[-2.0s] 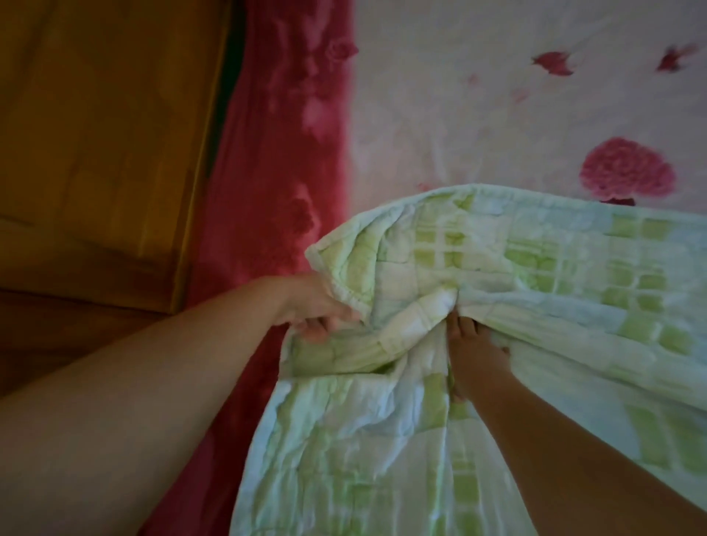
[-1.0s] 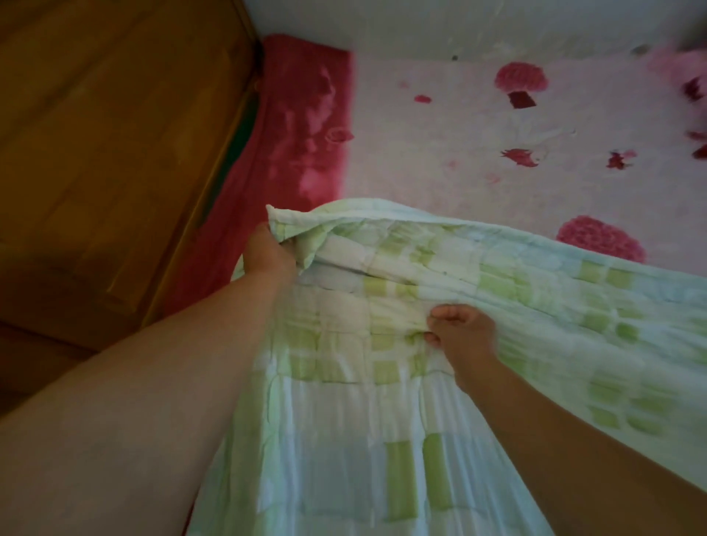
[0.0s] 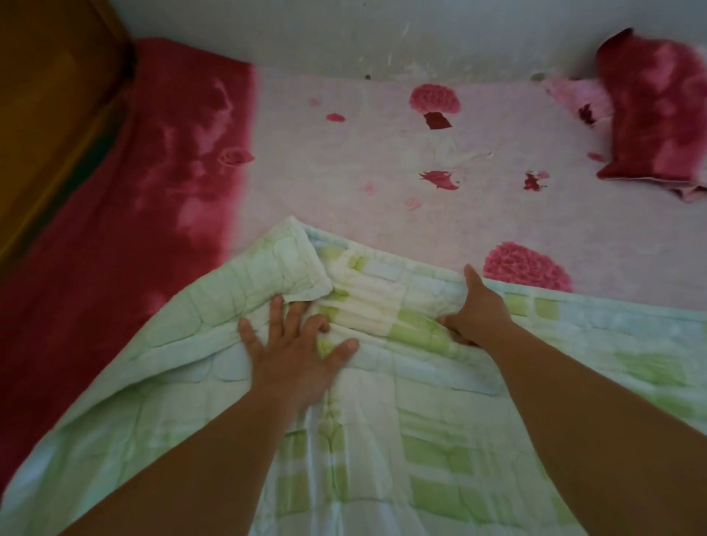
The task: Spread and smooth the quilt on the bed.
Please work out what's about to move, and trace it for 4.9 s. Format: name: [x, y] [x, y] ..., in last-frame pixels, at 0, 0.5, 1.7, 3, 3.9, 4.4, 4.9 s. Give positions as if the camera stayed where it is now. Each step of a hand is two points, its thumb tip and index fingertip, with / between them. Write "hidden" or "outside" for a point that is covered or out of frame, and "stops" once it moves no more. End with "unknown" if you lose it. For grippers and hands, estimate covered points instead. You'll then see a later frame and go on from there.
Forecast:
green and white plaid quilt: [442, 442] [441, 413] [454, 354] [443, 316] [391, 376] [368, 462] outside
left hand: [355, 337]/[328, 318] [346, 337]/[347, 305] [333, 279]/[313, 237] [366, 253]/[363, 219] [262, 412]/[261, 365] [5, 488]/outside outside
right hand: [444, 320]/[466, 265] [460, 248]/[466, 245] [365, 288]/[384, 263] [363, 289]/[385, 265] [292, 351]/[313, 314] [228, 498]/[255, 412] outside

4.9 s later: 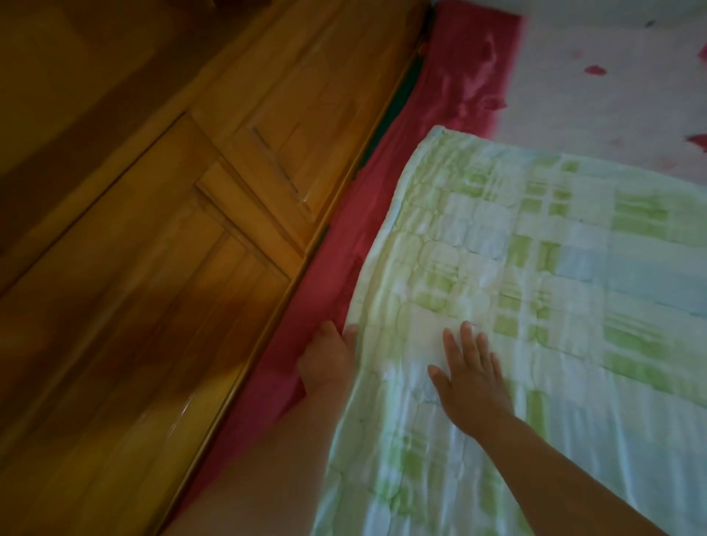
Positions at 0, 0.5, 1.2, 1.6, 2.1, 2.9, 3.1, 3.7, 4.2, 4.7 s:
green and white plaid quilt: [574, 376] [666, 444] outside hidden hidden hidden hidden hidden hidden hidden
left hand: [352, 324]/[330, 336] [443, 381]/[431, 341] outside unknown
right hand: [431, 362]/[450, 326] [469, 402]/[494, 370] outside unknown

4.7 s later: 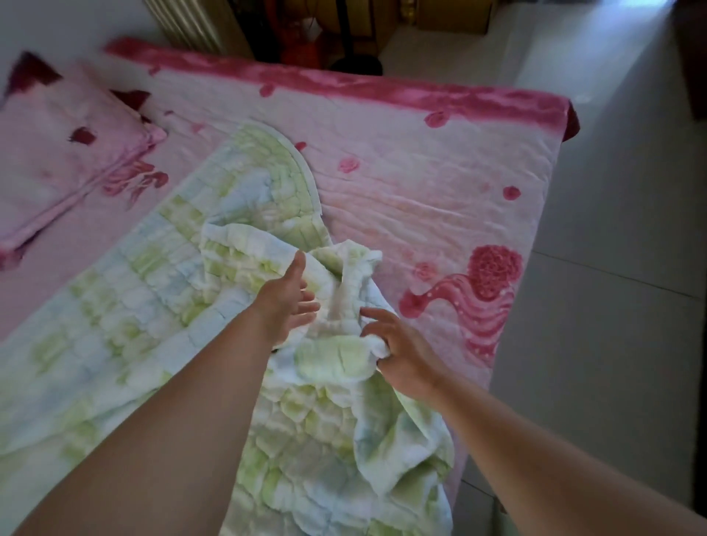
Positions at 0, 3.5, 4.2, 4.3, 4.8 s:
green and white plaid quilt: [210, 365] [366, 192] [370, 225] [368, 228] [386, 225]
left hand: [305, 253]/[310, 285] [369, 61]/[353, 68] [420, 136]/[426, 121] [426, 140]/[430, 124] [425, 120]/[422, 120]
right hand: [377, 354]/[353, 338] [584, 85]/[573, 90] [535, 144]/[522, 132] [529, 145]/[524, 138] [522, 132]/[517, 134]

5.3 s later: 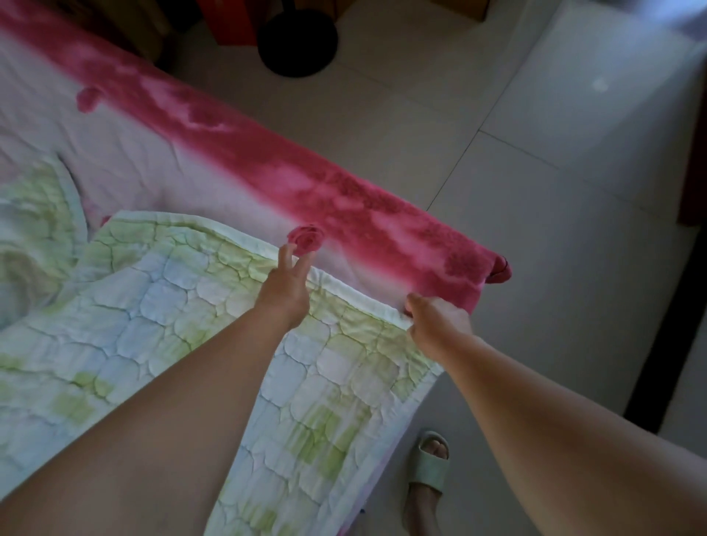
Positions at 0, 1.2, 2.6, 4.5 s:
green and white plaid quilt: [199, 387] outside outside [133, 383]
left hand: [298, 287]/[311, 251] [257, 217]/[269, 207] [343, 295]/[348, 290] [440, 278]/[450, 281]
right hand: [419, 318]/[409, 307] outside [196, 211]/[210, 235] [262, 212]/[270, 219]

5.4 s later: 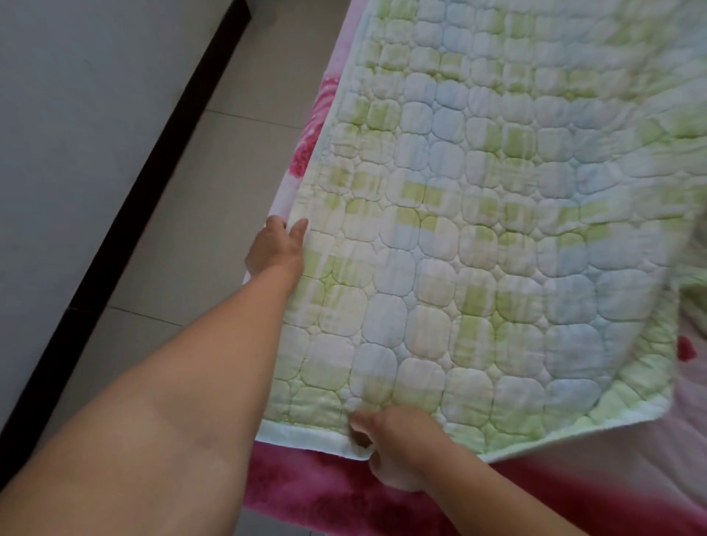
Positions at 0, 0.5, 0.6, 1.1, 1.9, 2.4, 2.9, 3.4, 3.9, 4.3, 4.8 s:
green and white plaid quilt: [497, 188] [487, 205] [487, 201] [506, 199] [602, 157] [612, 169] [579, 176] [537, 175] [553, 162] [540, 167] [562, 182]
left hand: [298, 217]/[280, 228] [265, 266]/[251, 248] [289, 300]/[285, 269] [202, 360]/[194, 375] [596, 450]/[589, 430] [601, 406]/[641, 425] [557, 370]/[585, 366] [447, 325]/[446, 313] [450, 320]/[438, 314] unknown
right hand: [370, 441]/[356, 430] [360, 461]/[345, 458] [365, 459]/[349, 441] [390, 470]/[368, 453] [635, 400]/[603, 385] [680, 369]/[679, 346] [642, 323]/[678, 268] [613, 268]/[602, 257] outside/[703, 365] [566, 332]/[585, 269] [622, 338]/[602, 319]

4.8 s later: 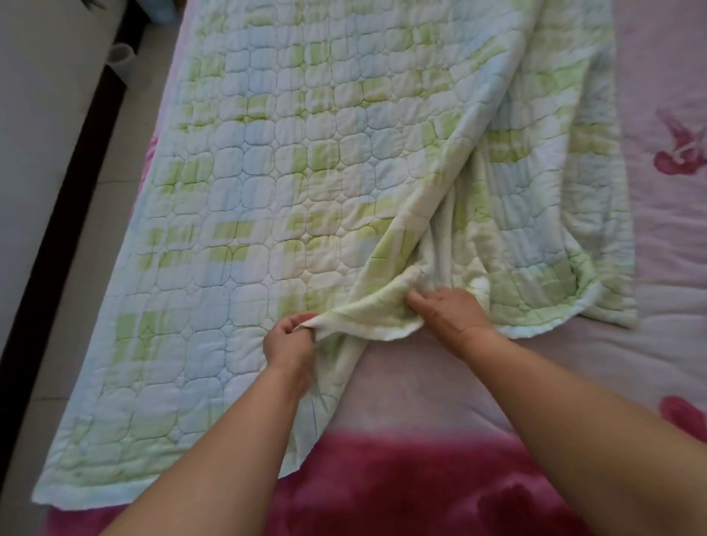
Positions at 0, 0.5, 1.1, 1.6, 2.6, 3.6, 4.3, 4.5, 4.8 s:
green and white plaid quilt: [331, 188] [376, 204] [378, 217] [361, 222] [338, 228] [321, 194] [538, 3] outside [517, 18]
left hand: [309, 334]/[316, 317] [454, 459]/[465, 462] [445, 490]/[464, 488] [339, 530]/[355, 477] [226, 497]/[246, 490] [162, 451]/[178, 445] [693, 367]/[698, 361] outside [598, 292]/[595, 296]
right hand: [424, 305]/[411, 292] [603, 409]/[590, 396] [617, 438]/[600, 434] [513, 454]/[514, 428] [307, 492]/[305, 482] [283, 479]/[269, 453] outside outside [687, 260]/[685, 255]

